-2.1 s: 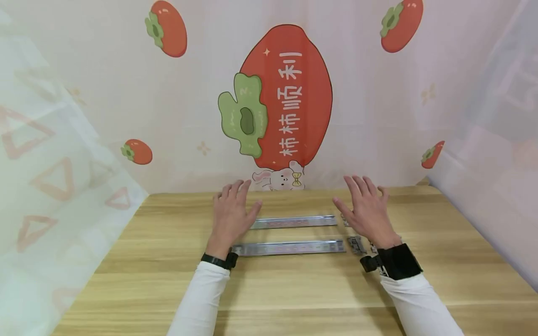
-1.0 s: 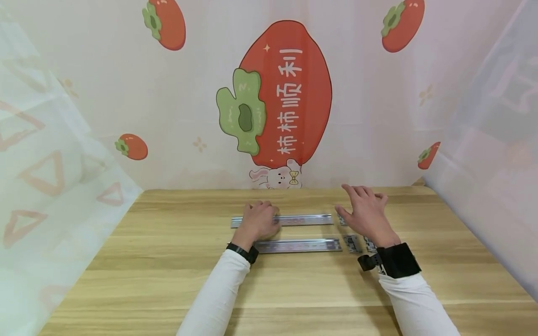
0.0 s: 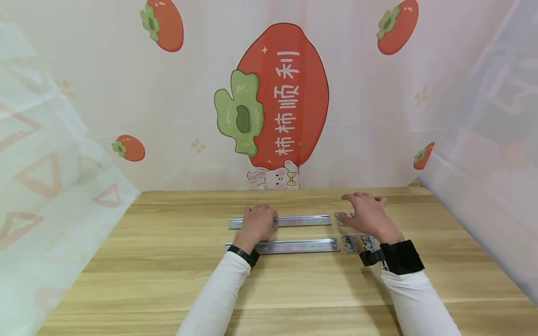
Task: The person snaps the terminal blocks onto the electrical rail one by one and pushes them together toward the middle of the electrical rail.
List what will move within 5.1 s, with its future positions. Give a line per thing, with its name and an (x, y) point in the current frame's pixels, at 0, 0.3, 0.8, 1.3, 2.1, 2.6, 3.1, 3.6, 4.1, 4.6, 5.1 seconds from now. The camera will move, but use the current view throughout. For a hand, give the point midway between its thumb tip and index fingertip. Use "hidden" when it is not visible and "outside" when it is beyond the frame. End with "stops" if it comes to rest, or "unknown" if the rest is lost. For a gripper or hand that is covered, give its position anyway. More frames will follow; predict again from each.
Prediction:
small gray terminal block: (340, 219) (340, 219) (339, 218) (340, 218) (339, 214) (319, 204) (291, 204) (286, 208) (281, 212) (279, 214) (278, 215)
right hand: (337, 208) (334, 212) (336, 219) (336, 220) (334, 216) (311, 205) (286, 202) (279, 208) (275, 211) stops

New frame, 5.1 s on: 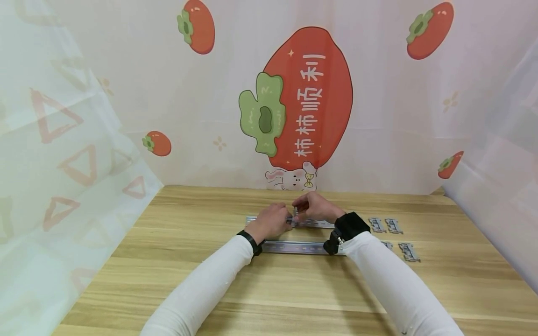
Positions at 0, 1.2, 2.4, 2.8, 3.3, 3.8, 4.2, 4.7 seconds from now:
small gray terminal block: (377, 225) (377, 225) (377, 225) (377, 225) (377, 225) (373, 224) (373, 223) (369, 217)
right hand: (289, 213) (289, 218) (297, 216) (339, 216) (367, 226) (371, 230) (374, 230) (367, 222)

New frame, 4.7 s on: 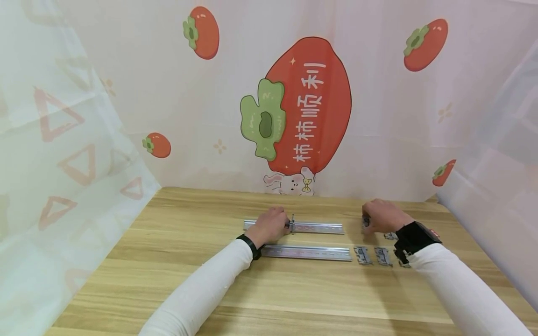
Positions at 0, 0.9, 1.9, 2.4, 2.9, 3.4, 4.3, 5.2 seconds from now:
small gray terminal block: (366, 221) (344, 210) (325, 210) (304, 216) (297, 218) stops
right hand: (364, 227) (339, 213) (318, 211) (300, 218) (293, 218) stops

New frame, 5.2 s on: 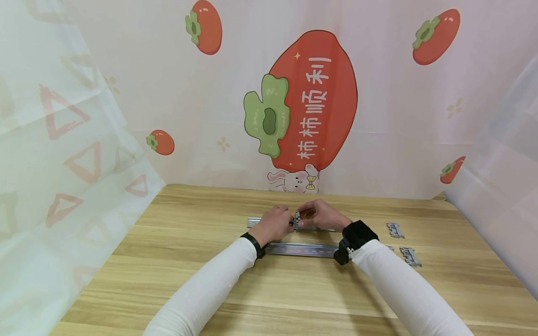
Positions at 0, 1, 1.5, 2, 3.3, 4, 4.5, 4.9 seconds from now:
small gray terminal block: (395, 230) (395, 230) (395, 230) (395, 230) (395, 230) (394, 225) (382, 217) (369, 214)
right hand: (294, 219) (294, 221) (294, 222) (294, 222) (386, 229) (387, 230) (373, 217) (361, 216)

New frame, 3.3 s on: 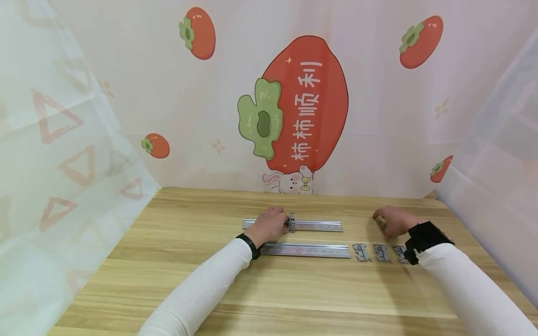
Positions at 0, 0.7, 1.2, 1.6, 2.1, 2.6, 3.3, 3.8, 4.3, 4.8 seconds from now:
small gray terminal block: (382, 225) (385, 223) (373, 216) (360, 212) (340, 210) (319, 212) (298, 218) stops
right hand: (378, 228) (379, 228) (366, 217) (354, 215) (333, 213) (313, 213) (294, 217) (293, 217) (291, 219) (290, 221)

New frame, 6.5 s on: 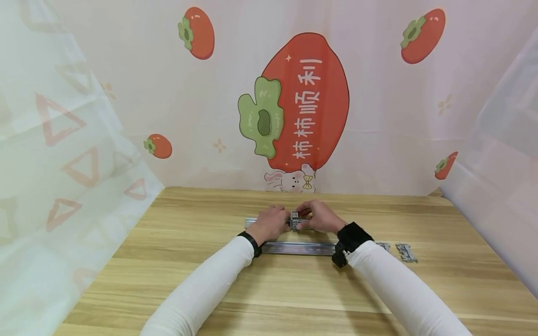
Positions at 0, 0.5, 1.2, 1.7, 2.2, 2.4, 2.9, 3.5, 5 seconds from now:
small gray terminal block: (362, 250) (362, 250) (362, 250) (362, 250) (364, 251) (364, 251) (363, 250) (359, 244) (310, 221)
left hand: (287, 225) (286, 226) (282, 225) (288, 245) (287, 252) (288, 252) stops
right hand: (292, 221) (297, 217) (329, 228) (356, 246) (361, 255) (360, 255) (359, 255) (353, 249) (304, 219)

